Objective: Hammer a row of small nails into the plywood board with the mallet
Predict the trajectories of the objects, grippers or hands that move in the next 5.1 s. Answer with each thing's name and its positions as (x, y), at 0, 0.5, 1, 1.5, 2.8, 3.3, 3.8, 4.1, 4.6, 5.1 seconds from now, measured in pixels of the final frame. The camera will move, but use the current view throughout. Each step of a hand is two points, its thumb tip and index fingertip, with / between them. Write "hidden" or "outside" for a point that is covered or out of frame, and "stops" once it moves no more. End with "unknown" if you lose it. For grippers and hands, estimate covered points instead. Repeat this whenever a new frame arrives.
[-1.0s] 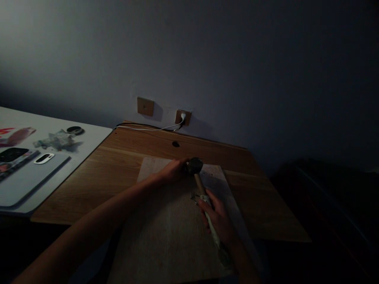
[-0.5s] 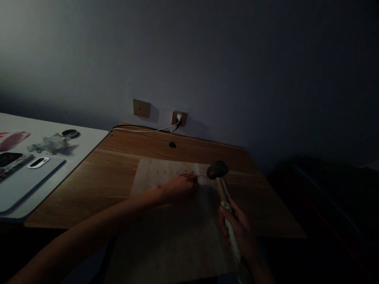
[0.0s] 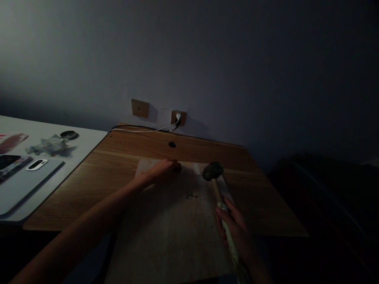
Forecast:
rubber mallet with pale handle: (221, 207) (217, 204) (213, 205) (200, 199) (208, 200) (214, 204) (207, 202) (203, 201) (195, 200) (187, 198)
left hand: (176, 170)/(178, 173) (172, 171)/(174, 174) (174, 171)/(176, 176) (175, 173)/(179, 173) (180, 182)/(185, 179) (189, 193)/(189, 196) (166, 171)/(171, 170) (166, 171)/(172, 171) (168, 172)/(174, 170) (170, 173)/(175, 162)
right hand: (215, 205)/(214, 199) (209, 205)/(209, 202) (205, 205)/(207, 205) (192, 198)/(193, 196) (200, 198)/(202, 202) (206, 202)/(209, 205) (199, 200)/(201, 203) (197, 201)/(198, 201) (188, 200)/(189, 202) (179, 198)/(181, 200)

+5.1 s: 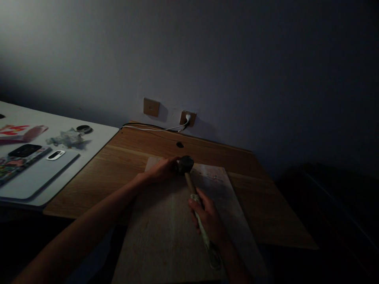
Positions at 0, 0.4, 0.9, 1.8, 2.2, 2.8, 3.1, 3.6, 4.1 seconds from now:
rubber mallet with pale handle: (195, 198) (195, 199) (220, 204) (222, 209) (217, 210) (210, 210) (206, 206) (190, 197) (188, 197)
left hand: (177, 172)/(183, 162) (175, 172)/(182, 163) (191, 186)/(193, 185) (172, 166)/(176, 166) (170, 169)/(174, 168) (170, 169)/(175, 169) (171, 170)/(174, 171) (170, 171)/(176, 165) (170, 170)/(176, 162)
right hand: (187, 198)/(189, 200) (187, 198)/(188, 200) (212, 202)/(214, 208) (215, 207)/(216, 212) (210, 208)/(208, 207) (204, 209)/(203, 206) (199, 206)/(198, 203) (182, 197)/(185, 201) (181, 196)/(183, 201)

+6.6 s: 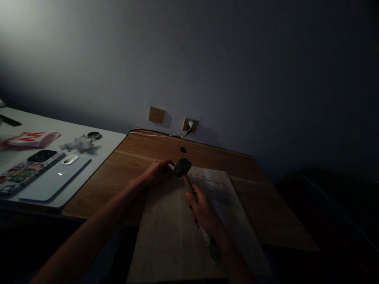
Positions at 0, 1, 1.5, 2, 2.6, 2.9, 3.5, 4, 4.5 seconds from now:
rubber mallet with pale handle: (194, 199) (210, 211) (219, 218) (212, 219) (200, 211) stops
plywood board: (191, 219) (191, 219) (191, 219) (191, 219) (191, 219) (196, 215) (254, 205) (258, 205) (254, 205)
small nail: (172, 170) (170, 169) hidden hidden (187, 177) stops
left hand: (169, 174)/(175, 167) (169, 174)/(175, 165) (169, 175)/(175, 167) (172, 176)/(175, 168) (153, 194)/(157, 181) (165, 211)/(169, 199) (227, 219)/(228, 205) (235, 226)/(234, 210) (230, 225)/(234, 214)

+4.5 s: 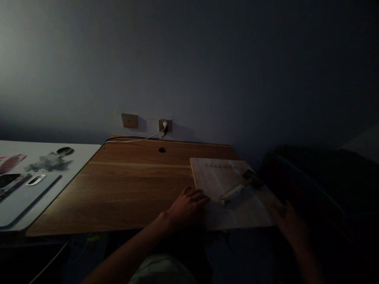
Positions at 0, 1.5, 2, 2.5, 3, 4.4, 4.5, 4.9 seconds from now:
plywood board: (230, 189) (168, 208) stops
left hand: (207, 212)/(210, 201) (105, 231)/(121, 221) (127, 195)/(132, 190) (142, 176)/(144, 171) (144, 176)/(145, 174) (149, 171)/(151, 170) stops
right hand: (271, 202)/(285, 202) (234, 221)/(229, 222) (222, 195)/(219, 194) (195, 172)/(195, 173) (193, 173)/(195, 175) (187, 171)/(186, 173) stops

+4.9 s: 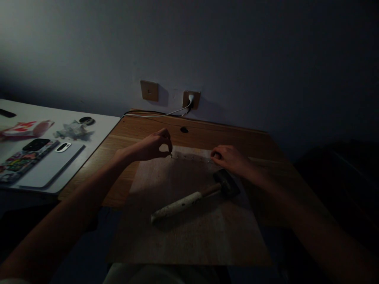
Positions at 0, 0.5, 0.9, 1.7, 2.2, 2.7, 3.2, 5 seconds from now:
small nail: (185, 158) (185, 158) (185, 158) (185, 158) (185, 158) (185, 158) (185, 158) (175, 150)
small nail: (193, 159) (193, 159) (193, 159) (193, 159) (193, 159) (193, 159) (193, 159) (186, 154)
small nail: (209, 162) (209, 162) (210, 161) (209, 161) (210, 150) hidden hidden hidden
left hand: (169, 153)/(171, 153) (168, 153)/(170, 152) (169, 154)/(171, 153) (170, 157)/(171, 157) (169, 157)/(171, 157) (168, 157)/(170, 159) (176, 149)/(174, 147) (174, 140)/(174, 146)
right hand: (212, 158)/(211, 160) (211, 159)/(210, 161) (212, 158)/(210, 161) (210, 160)/(207, 164) (211, 151)/(210, 151) (199, 154)/(205, 157) (202, 160)/(200, 162) (184, 153)/(190, 159)

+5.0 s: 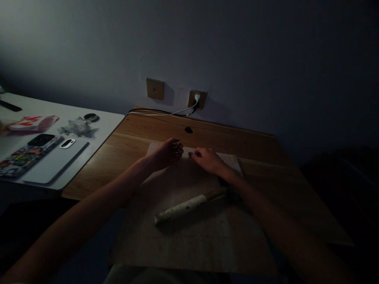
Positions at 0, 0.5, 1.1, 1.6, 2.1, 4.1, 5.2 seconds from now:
rubber mallet with pale handle: (204, 199) (204, 199) (204, 199) (202, 200) (203, 210) (202, 212) (203, 202)
left hand: (180, 141)/(179, 147) (181, 145)/(185, 154) (191, 151)/(188, 158) (185, 152)/(180, 157) (163, 160)/(165, 153) (166, 165)/(168, 166) (193, 186)/(204, 175)
right hand: (189, 154)/(195, 160) (185, 146)/(184, 149) (185, 159)/(181, 160) (174, 205)/(173, 205) (167, 219)/(169, 210) (167, 184)/(165, 182) (217, 205)/(201, 195)

